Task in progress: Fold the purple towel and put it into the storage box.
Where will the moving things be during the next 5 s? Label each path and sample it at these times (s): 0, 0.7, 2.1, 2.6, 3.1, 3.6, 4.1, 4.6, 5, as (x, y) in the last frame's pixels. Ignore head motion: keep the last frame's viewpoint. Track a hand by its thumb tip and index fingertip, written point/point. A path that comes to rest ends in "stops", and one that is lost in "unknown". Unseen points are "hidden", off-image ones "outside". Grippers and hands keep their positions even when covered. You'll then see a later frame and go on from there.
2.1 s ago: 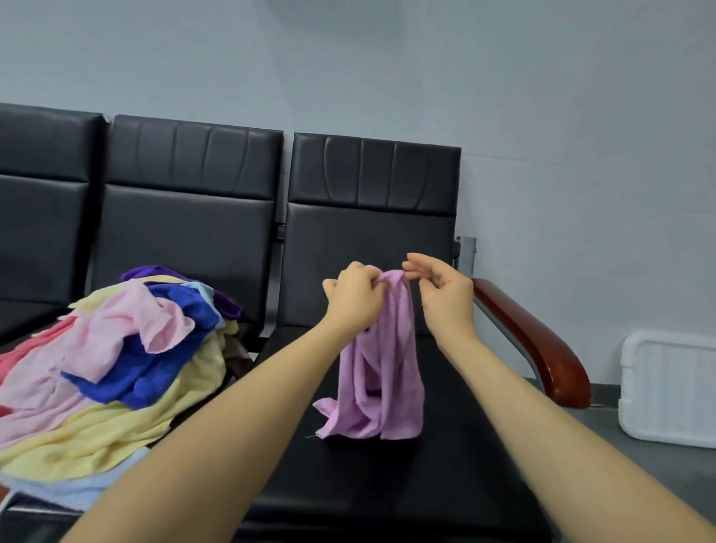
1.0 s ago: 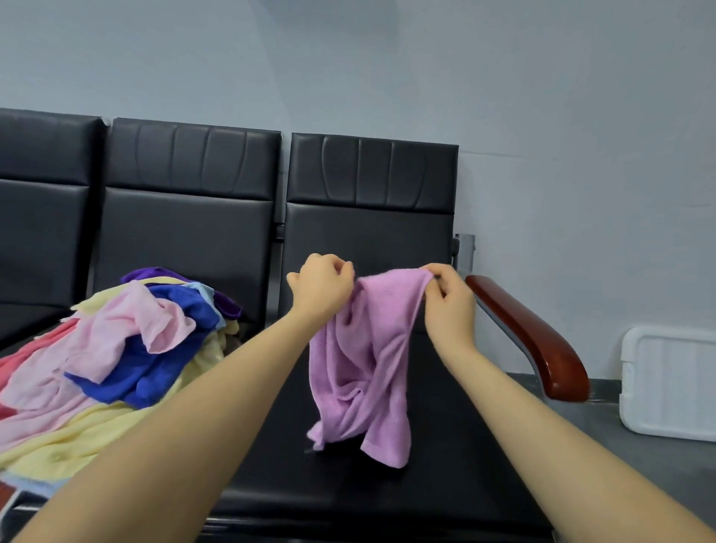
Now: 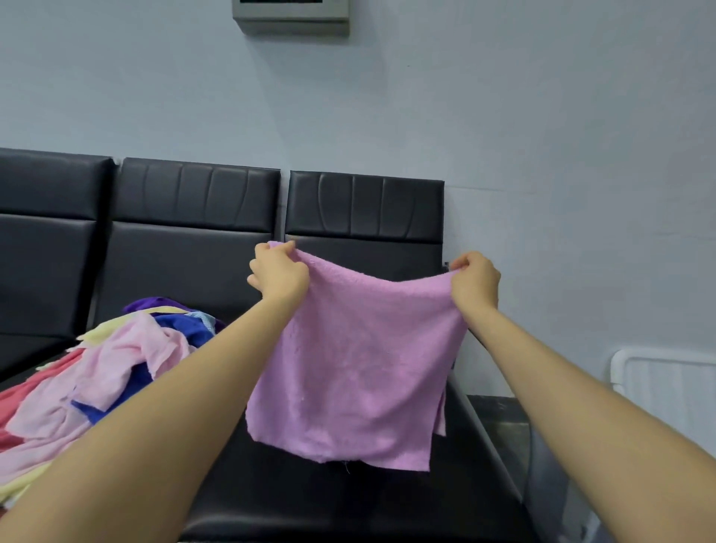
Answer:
light purple towel: (356, 367) (371, 357) (368, 353) (369, 340) (370, 410) (360, 425) (357, 426) (360, 433) (385, 451)
left hand: (283, 269)/(291, 244) (283, 274)/(292, 259) (298, 282)/(309, 273) (290, 307)/(297, 300) (289, 361)/(281, 364) (286, 378)/(277, 387) (293, 401)/(264, 394) (288, 417)/(281, 410) (336, 386)/(327, 378)
right hand: (473, 275)/(455, 265) (470, 278)/(458, 276) (469, 294)/(452, 286) (461, 316)/(447, 308) (449, 364)/(448, 374) (431, 378)/(428, 387) (385, 388)/(385, 372) (361, 429)/(359, 410) (358, 436)/(357, 419)

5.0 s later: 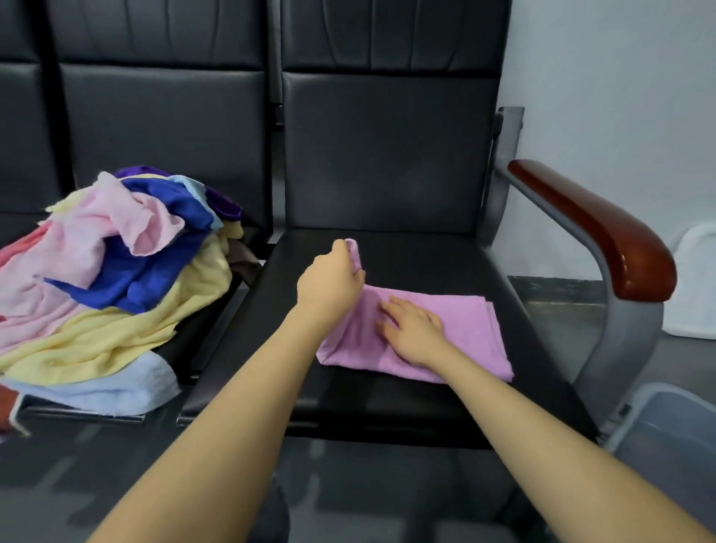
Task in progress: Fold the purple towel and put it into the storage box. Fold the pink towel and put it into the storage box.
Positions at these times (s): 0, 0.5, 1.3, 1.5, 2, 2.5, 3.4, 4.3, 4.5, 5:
light purple towel: (414, 334) (456, 341) (440, 332) (446, 305) (647, 282) outside outside outside stops
left hand: (354, 262)/(343, 253) (452, 296)/(447, 276) (404, 299)/(385, 291) (411, 274)/(390, 266) (595, 243)/(564, 226) outside (630, 507)/(637, 492) outside/(713, 478) outside (655, 279)/(649, 278)
right hand: (382, 317)/(380, 300) (507, 297)/(495, 317) (461, 308)/(481, 305) (474, 282)/(498, 275) (690, 251)/outside outside outside outside outside outside/(701, 316)

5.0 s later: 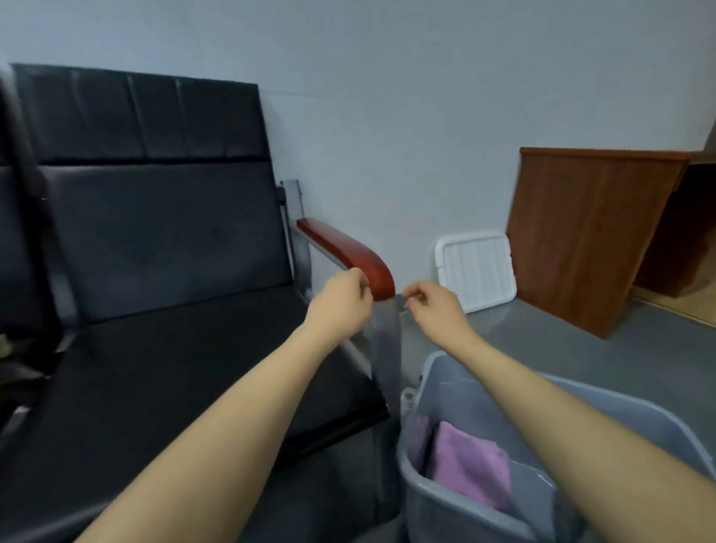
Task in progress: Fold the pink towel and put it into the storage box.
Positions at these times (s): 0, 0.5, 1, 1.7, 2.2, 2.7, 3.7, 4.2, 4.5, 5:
pink towel: outside outside outside outside outside outside (177, 331) (188, 343) (185, 347) (196, 351)
light blue towel with scalloped edges: outside outside outside (8, 354) (67, 373) (67, 370) (256, 311) (251, 307) stops
royal blue towel: outside outside outside outside outside outside (127, 324) (107, 339) stops
left hand: (361, 284)/(363, 284) (42, 317)/(52, 314) outside outside outside outside (173, 332)/(147, 303) (176, 334)/(171, 333) (151, 326)/(152, 322) (166, 324)/(159, 342)
right hand: (411, 301)/(398, 298) (131, 298)/(110, 305) outside outside outside outside/(21, 410) (199, 320)/(197, 295) (178, 338)/(191, 317) (196, 311)/(192, 314) (214, 300)/(201, 298)

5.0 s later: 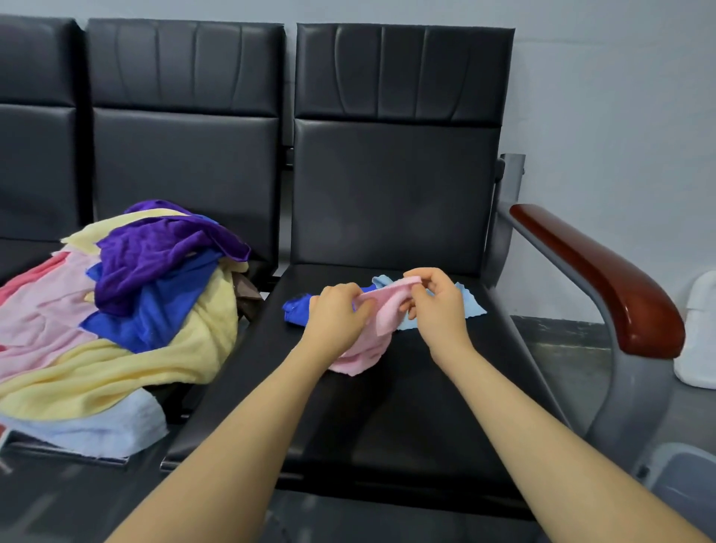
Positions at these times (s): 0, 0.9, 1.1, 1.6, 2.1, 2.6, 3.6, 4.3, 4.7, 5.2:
pink towel: (375, 321) (397, 330) (399, 331) (406, 311) (409, 245) (405, 367) (387, 361) (375, 372) (410, 377) (396, 371)
left hand: (366, 294)/(356, 310) (350, 305)/(342, 305) (349, 275)/(342, 272) (317, 239)/(327, 245) (314, 194)/(321, 196) (313, 306)/(314, 311) (323, 345)/(303, 340) (358, 296)/(350, 317) (414, 328)/(405, 336) (366, 352)/(350, 349)
right hand: (416, 284)/(405, 277) (483, 277)/(475, 278) (492, 276)/(479, 275) (504, 253)/(493, 245) (520, 206)/(516, 198) (489, 301)/(477, 309) (407, 344)/(404, 324) (395, 341)/(385, 331) (441, 329)/(446, 359) (411, 350)/(436, 350)

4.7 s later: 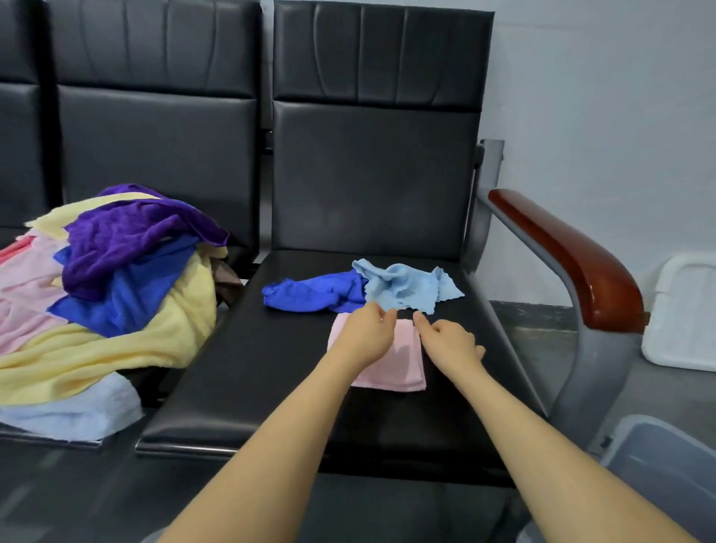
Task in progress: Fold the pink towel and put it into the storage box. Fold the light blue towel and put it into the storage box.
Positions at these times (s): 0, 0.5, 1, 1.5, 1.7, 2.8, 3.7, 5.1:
pink towel: (386, 356) (375, 352) (399, 308) (669, 338) outside outside outside outside
light blue towel with scalloped edges: (405, 287) (405, 287) (405, 287) (405, 287) (405, 287) (405, 287) (405, 287) (418, 312)
left hand: (391, 309)/(383, 317) (345, 334)/(329, 332) (349, 296)/(339, 278) (627, 302)/(614, 278) outside outside/(601, 514) (715, 401)/(688, 396) (380, 324)/(389, 320)
right hand: (418, 310)/(423, 339) (389, 331)/(413, 332) (416, 275)/(433, 273) outside outside outside outside (442, 332)/(434, 337)

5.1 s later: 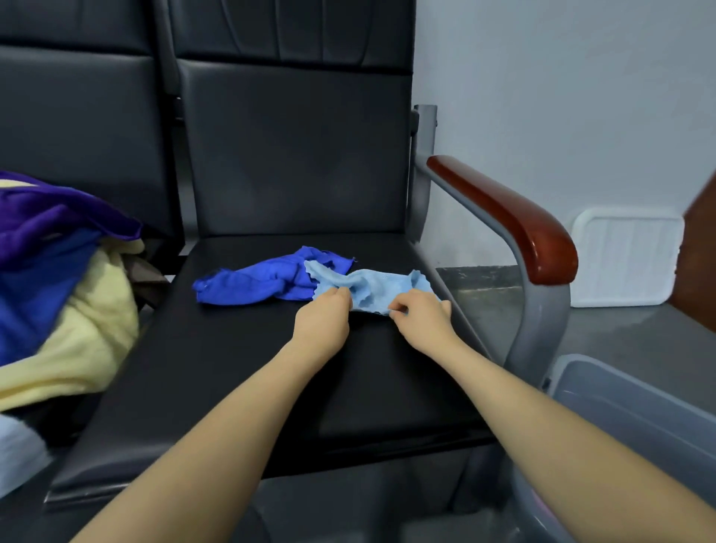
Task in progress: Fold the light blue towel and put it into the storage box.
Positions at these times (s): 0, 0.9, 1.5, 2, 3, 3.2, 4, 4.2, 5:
light blue towel with scalloped edges: (371, 289) (358, 302) (365, 282) (382, 248) (380, 337) (374, 340) (360, 333) (359, 337) (391, 332)
left hand: (333, 306)/(342, 300) (298, 278)/(314, 264) (294, 252)/(307, 249) (307, 223)/(314, 221) (315, 303)/(321, 304) (315, 312)/(302, 300) (311, 290)/(305, 293) (338, 284)/(328, 274) (366, 322)/(339, 318)
right hand: (397, 305)/(389, 312) (417, 289)/(410, 288) (443, 236)/(438, 238) (466, 205)/(462, 206) (444, 299)/(439, 298) (419, 299)/(426, 286) (338, 349)/(346, 313) (354, 323)/(355, 303) (397, 321)/(440, 316)

